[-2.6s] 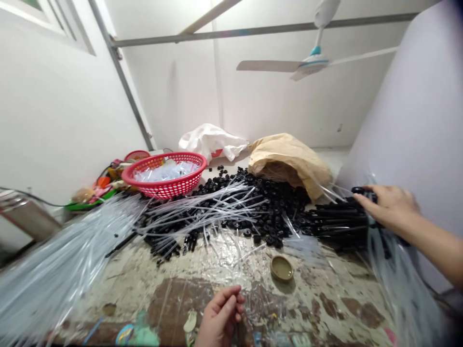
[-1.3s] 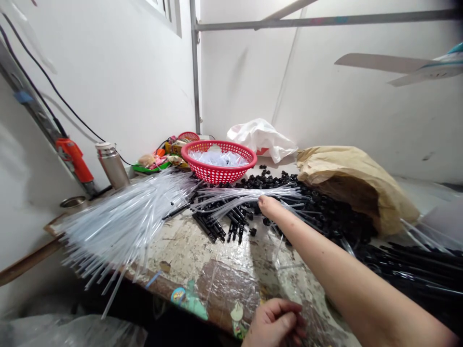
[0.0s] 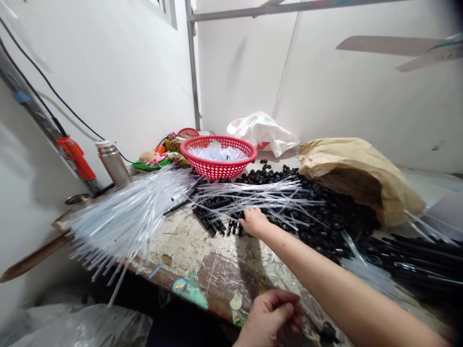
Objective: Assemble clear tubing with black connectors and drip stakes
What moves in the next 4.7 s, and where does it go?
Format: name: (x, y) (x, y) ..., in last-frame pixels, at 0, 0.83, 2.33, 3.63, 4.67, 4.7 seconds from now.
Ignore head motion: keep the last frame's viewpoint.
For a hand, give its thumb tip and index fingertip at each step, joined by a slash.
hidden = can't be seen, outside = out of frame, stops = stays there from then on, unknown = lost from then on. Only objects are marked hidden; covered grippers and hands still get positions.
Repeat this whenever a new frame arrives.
black round connector with short clear tube: (328, 334) (328, 334) (331, 318) (290, 306) (300, 306) (301, 307)
black drip stake with short clear tube: hidden hidden hidden (236, 227) outside outside
left hand: (294, 307)/(297, 300) (294, 308)/(297, 301) (299, 300)/(298, 286) (284, 298)/(288, 290) (308, 320)/(298, 292) (308, 321)/(298, 292)

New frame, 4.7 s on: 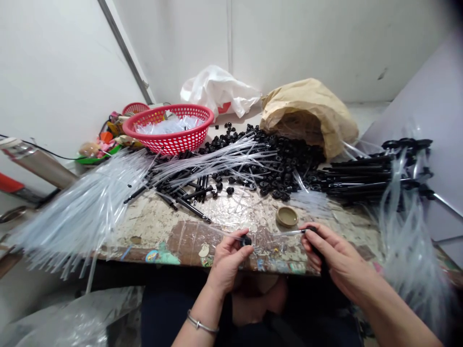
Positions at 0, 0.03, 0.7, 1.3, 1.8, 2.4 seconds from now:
black drip stake with short clear tube: (318, 253) (319, 253) (330, 226) (323, 250) (287, 256) (280, 245)
left hand: (251, 248)/(247, 231) (252, 248)/(247, 232) (247, 241)/(248, 231) (244, 241)/(242, 229) (238, 238)/(240, 229) (238, 239)/(240, 230)
right hand: (307, 232)/(300, 229) (306, 233)/(299, 231) (315, 219)/(311, 216) (306, 216)/(304, 216) (271, 234)/(268, 236) (260, 242)/(261, 243)

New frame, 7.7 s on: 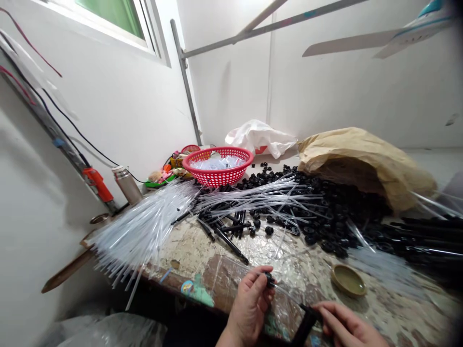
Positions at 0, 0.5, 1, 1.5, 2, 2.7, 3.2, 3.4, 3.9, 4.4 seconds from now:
black drip stake with short clear tube: (305, 327) (309, 326) (307, 313) (306, 318) (307, 319) (304, 320) (305, 325) (305, 327) (305, 329) (305, 314)

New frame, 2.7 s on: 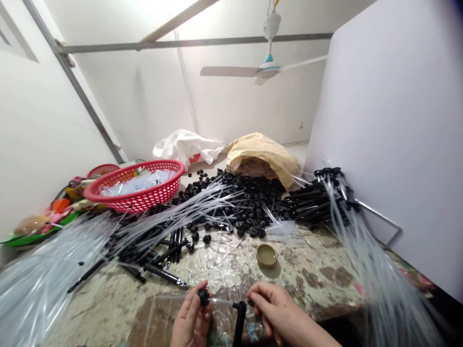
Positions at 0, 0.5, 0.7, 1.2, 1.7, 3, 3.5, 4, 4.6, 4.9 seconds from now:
black drip stake with short clear tube: (239, 325) (240, 330) (241, 332) (240, 334) (234, 321) outside outside outside outside outside
long clear tube with black end: hidden hidden hidden hidden (201, 224) (239, 231) (283, 185) (416, 230) (341, 284) (336, 279)
left hand: (200, 293)/(202, 282) (199, 296)/(203, 283) (199, 296)/(203, 284) (199, 298)/(204, 286) (197, 302)/(204, 290) (203, 305)/(207, 290) (204, 304)/(207, 287) stops
right hand: (251, 293)/(250, 303) (250, 295)/(250, 305) (251, 296)/(250, 305) (248, 297)/(249, 306) (207, 226)/(206, 230) (223, 218)/(214, 214) (299, 186)/(281, 180) (387, 212)/(347, 208) (301, 262)/(291, 255) (292, 259)/(288, 258)

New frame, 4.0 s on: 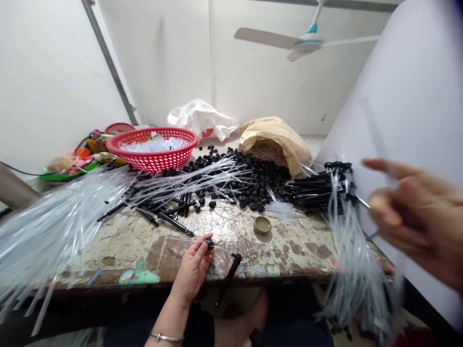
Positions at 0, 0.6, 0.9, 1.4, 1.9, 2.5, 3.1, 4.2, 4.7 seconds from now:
black round connector with short clear tube: (209, 244) (210, 244) (210, 244) (212, 244) (211, 246) (212, 248) (211, 249) hidden (347, 146)
black drip stake with short clear tube: (228, 279) (229, 278) (230, 277) (233, 274) (231, 275) (231, 276) (226, 279) hidden (325, 175)
long clear tube with black end: (394, 202) (319, 249) (316, 247) (291, 246) (255, 249) (250, 251) (241, 254) (237, 257) (354, 206)
right hand: (377, 187)/(345, 184) (291, 230)/(283, 225) (283, 228)/(279, 228) (269, 233)/(263, 232) (240, 247)/(233, 246) (235, 250)/(228, 248) (223, 250)/(218, 255) (238, 263)/(237, 268) (353, 167)/(346, 171)

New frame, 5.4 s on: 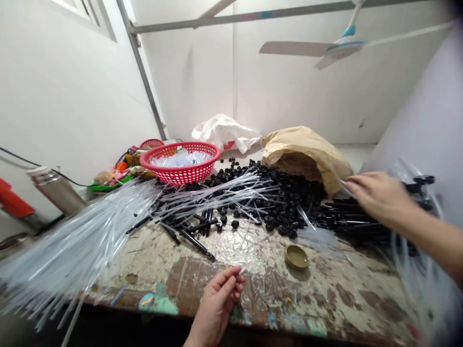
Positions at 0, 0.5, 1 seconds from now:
right hand: (343, 188)/(341, 186) (237, 204)/(239, 201) (239, 162)/(240, 163)

